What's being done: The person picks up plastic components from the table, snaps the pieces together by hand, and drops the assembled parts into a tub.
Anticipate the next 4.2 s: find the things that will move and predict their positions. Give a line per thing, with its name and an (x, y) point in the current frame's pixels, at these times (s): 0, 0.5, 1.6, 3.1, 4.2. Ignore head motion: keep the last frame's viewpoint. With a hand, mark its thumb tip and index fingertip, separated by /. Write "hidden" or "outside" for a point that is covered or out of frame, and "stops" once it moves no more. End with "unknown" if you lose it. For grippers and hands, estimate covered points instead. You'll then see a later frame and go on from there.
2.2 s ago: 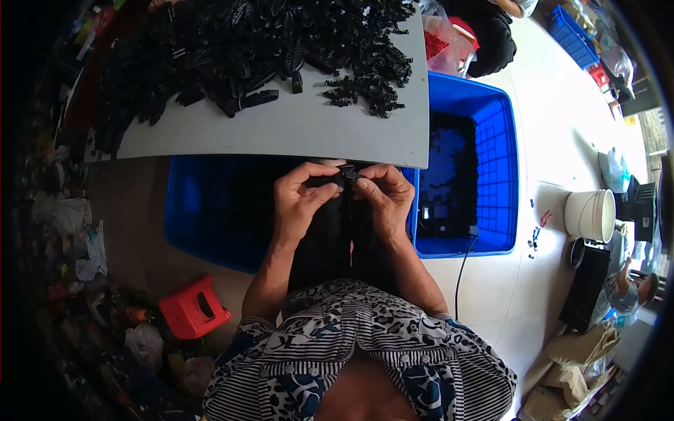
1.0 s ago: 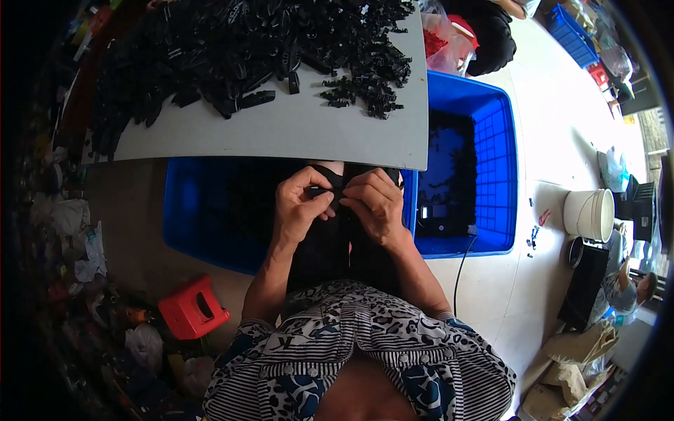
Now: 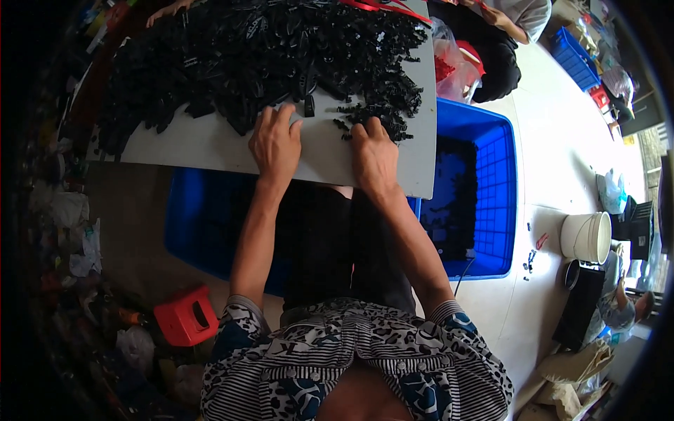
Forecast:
black oval plastic shell: (276, 113) (294, 137) (323, 199) (313, 215) hidden
small black plastic clip: hidden (341, 161) (350, 195) hidden hidden
small black plastic clip: (340, 125) (340, 125) (340, 125) (340, 125) (344, 168)
left hand: (295, 127)/(291, 112) (296, 147)/(291, 133) (328, 206)/(329, 189) (317, 211)/(318, 209) (269, 133)/(265, 118)
right hand: (360, 143)/(358, 133) (347, 168)/(350, 162) (355, 198)/(358, 195) (324, 215)/(327, 209) (343, 193)/(341, 169)

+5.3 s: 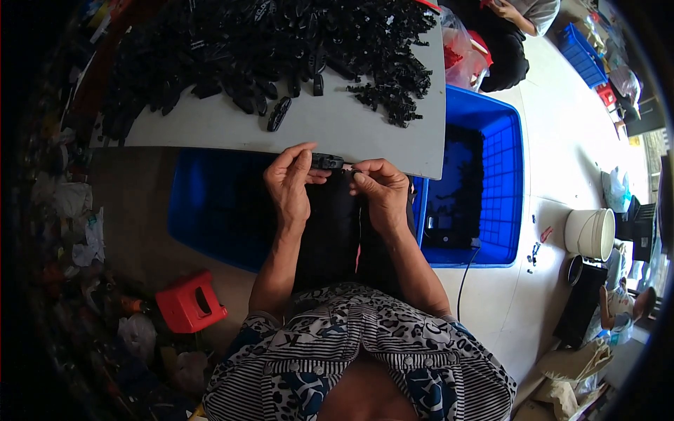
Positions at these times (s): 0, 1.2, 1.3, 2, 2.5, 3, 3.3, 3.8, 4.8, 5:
black oval plastic shell: (323, 162) (340, 175) (340, 172) (329, 188) (330, 189) (322, 202) hidden hidden hidden hidden
small black plastic clip: (349, 168) (357, 177) (356, 179) (347, 190) hidden hidden hidden hidden hidden hidden
black oval plastic shell: (279, 114) (279, 114) (279, 114) (279, 114) (279, 114) (279, 114) (279, 114) (282, 113) (330, 147) (332, 149)
left hand: (306, 150)/(313, 147) (330, 183)/(331, 172) (333, 185)/(332, 174) (342, 196)/(336, 184) (342, 193)/(343, 186) (321, 200)/(324, 198) (294, 198)/(295, 190) (286, 125)/(272, 115) (329, 153)/(327, 138) (330, 155)/(329, 139)
right hand: (356, 173)/(357, 167) (361, 180)/(363, 178) (361, 181)/(362, 179) (349, 194)/(356, 187) (355, 196)/(358, 190) (331, 204)/(335, 193) (333, 184)/(339, 175) (376, 109)/(381, 100) (366, 153)/(362, 150) (371, 150)/(369, 146)

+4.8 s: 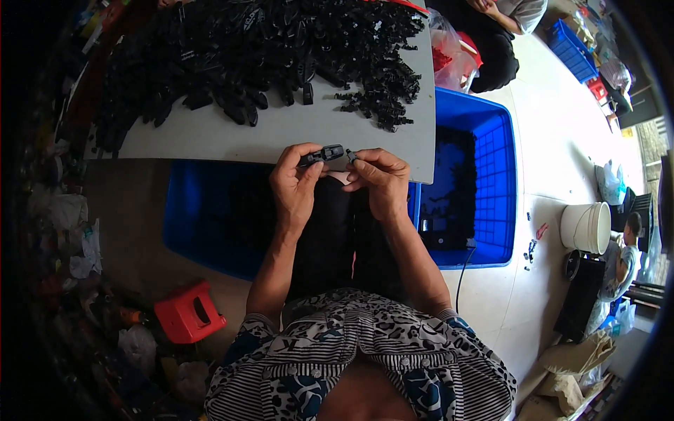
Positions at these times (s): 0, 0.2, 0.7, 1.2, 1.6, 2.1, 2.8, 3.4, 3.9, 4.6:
black oval plastic shell: (321, 156) (322, 157) (325, 163) (322, 159) (332, 174) (333, 180) (318, 198) hidden hidden hidden
small black plastic clip: (352, 157) (357, 154) (347, 164) (335, 175) (332, 180) hidden hidden hidden hidden hidden
black oval plastic shell: (307, 93) (307, 93) (307, 93) (307, 93) (307, 93) (307, 93) (307, 93) (307, 93) (314, 101) (289, 128)
small black plastic clip: hidden hidden hidden hidden hidden hidden hidden hidden (347, 105) (344, 120)
left hand: (320, 162)/(318, 146) (321, 164)/(320, 147) (325, 169)/(326, 154) (323, 160)/(330, 146) (322, 152)/(333, 161) (325, 165)/(341, 171) (318, 198)/(316, 194) (293, 138)/(288, 124) (318, 105)/(307, 98) (299, 127)/(289, 116)
right hand: (357, 160)/(353, 157) (362, 157)/(360, 153) (350, 164)/(351, 163) (342, 176)/(343, 174) (339, 181)/(346, 173) (345, 184)/(350, 177) (330, 207)/(332, 193) (354, 118)/(353, 109) (349, 124)/(350, 119) (350, 121)/(351, 119)

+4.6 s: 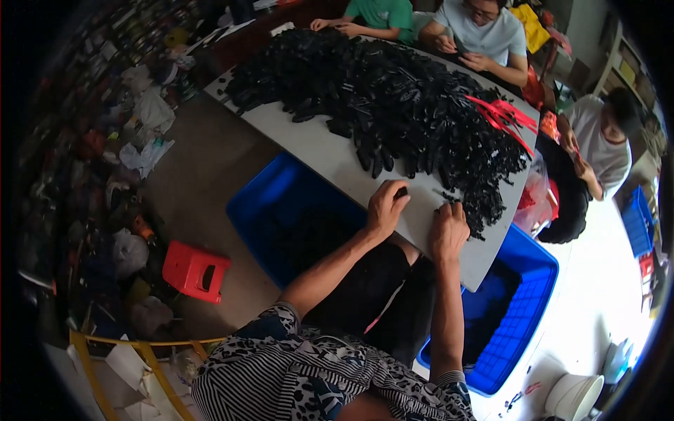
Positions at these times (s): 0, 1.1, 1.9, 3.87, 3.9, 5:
black oval plastic shell: (400, 194) (310, 301) hidden hidden hidden hidden
small black plastic clip: (437, 212) (448, 209) (448, 207) (436, 233) (435, 233) (420, 262)
left hand: (406, 198)/(404, 185) (318, 307)/(317, 305) (165, 317)/(160, 312) (431, 189)/(440, 169) (431, 187)/(439, 168) (384, 227)/(386, 208)
right hand: (441, 215)/(442, 214) (449, 211)/(450, 207) (450, 207)/(454, 204) (438, 240)/(441, 237) (439, 241)/(441, 237) (421, 265)/(424, 263)

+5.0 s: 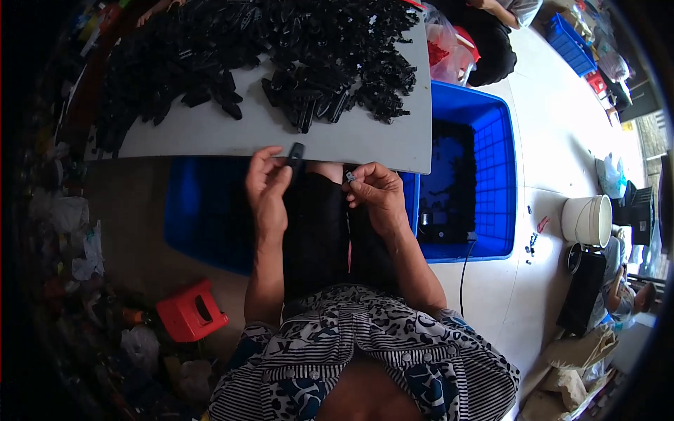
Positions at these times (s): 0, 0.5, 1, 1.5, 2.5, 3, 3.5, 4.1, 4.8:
small black plastic clip: (350, 178) (338, 187) (340, 198) (337, 202) hidden hidden hidden hidden hidden
black oval plastic shell: (295, 161) (320, 178) (327, 199) (324, 203) hidden hidden hidden hidden hidden
black oval plastic shell: (337, 107) (337, 107) (337, 107) (337, 107) (337, 107) (336, 119) (328, 143) (335, 159) (325, 171)
small black plastic clip: hidden hidden hidden hidden hidden (365, 121) (370, 154) (363, 159) (342, 171)
left hand: (288, 167)/(279, 146) (321, 192)/(309, 168) (340, 213)/(331, 195) (334, 206)/(331, 202) (321, 147)/(316, 130) (330, 130)/(329, 120) (322, 148)/(321, 140) (338, 170)/(334, 154) (335, 174)/(336, 169)
right hand: (353, 181)/(354, 176) (342, 189)/(344, 187) (344, 197)/(346, 197) (340, 206)/(344, 201) (363, 110)/(360, 105) (367, 133)/(368, 128) (374, 158)/(376, 155) (368, 160)/(370, 158) (345, 177)/(348, 173)

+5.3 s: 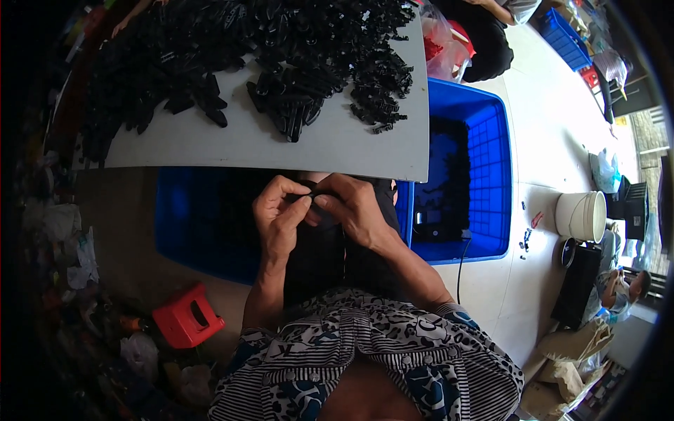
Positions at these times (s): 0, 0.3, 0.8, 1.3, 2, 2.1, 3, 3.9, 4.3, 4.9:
black oval plastic shell: hidden hidden hidden (318, 145) (331, 169) (331, 171) (336, 179) (332, 184) (333, 186) (330, 196)
small black plastic clip: hidden (381, 130) (380, 139) (368, 159) (361, 171) (359, 171) (344, 180) (341, 184) hidden hidden
left hand: (306, 198)/(304, 195) (266, 191)/(264, 181) (289, 112)/(287, 93) (316, 148)/(315, 133) (334, 179)/(336, 160) (333, 181)/(336, 162) (326, 167)/(336, 166) (318, 173)/(335, 174) (329, 181)/(339, 180) (323, 192)/(331, 189)
right hand: (320, 200)/(320, 190) (390, 140)/(389, 133) (388, 144)/(390, 136) (378, 165)/(381, 160) (366, 177)/(374, 173) (364, 178)/(372, 174) (349, 185)/(355, 183) (349, 194)/(351, 190) (347, 195)/(345, 191) (344, 207)/(340, 200)

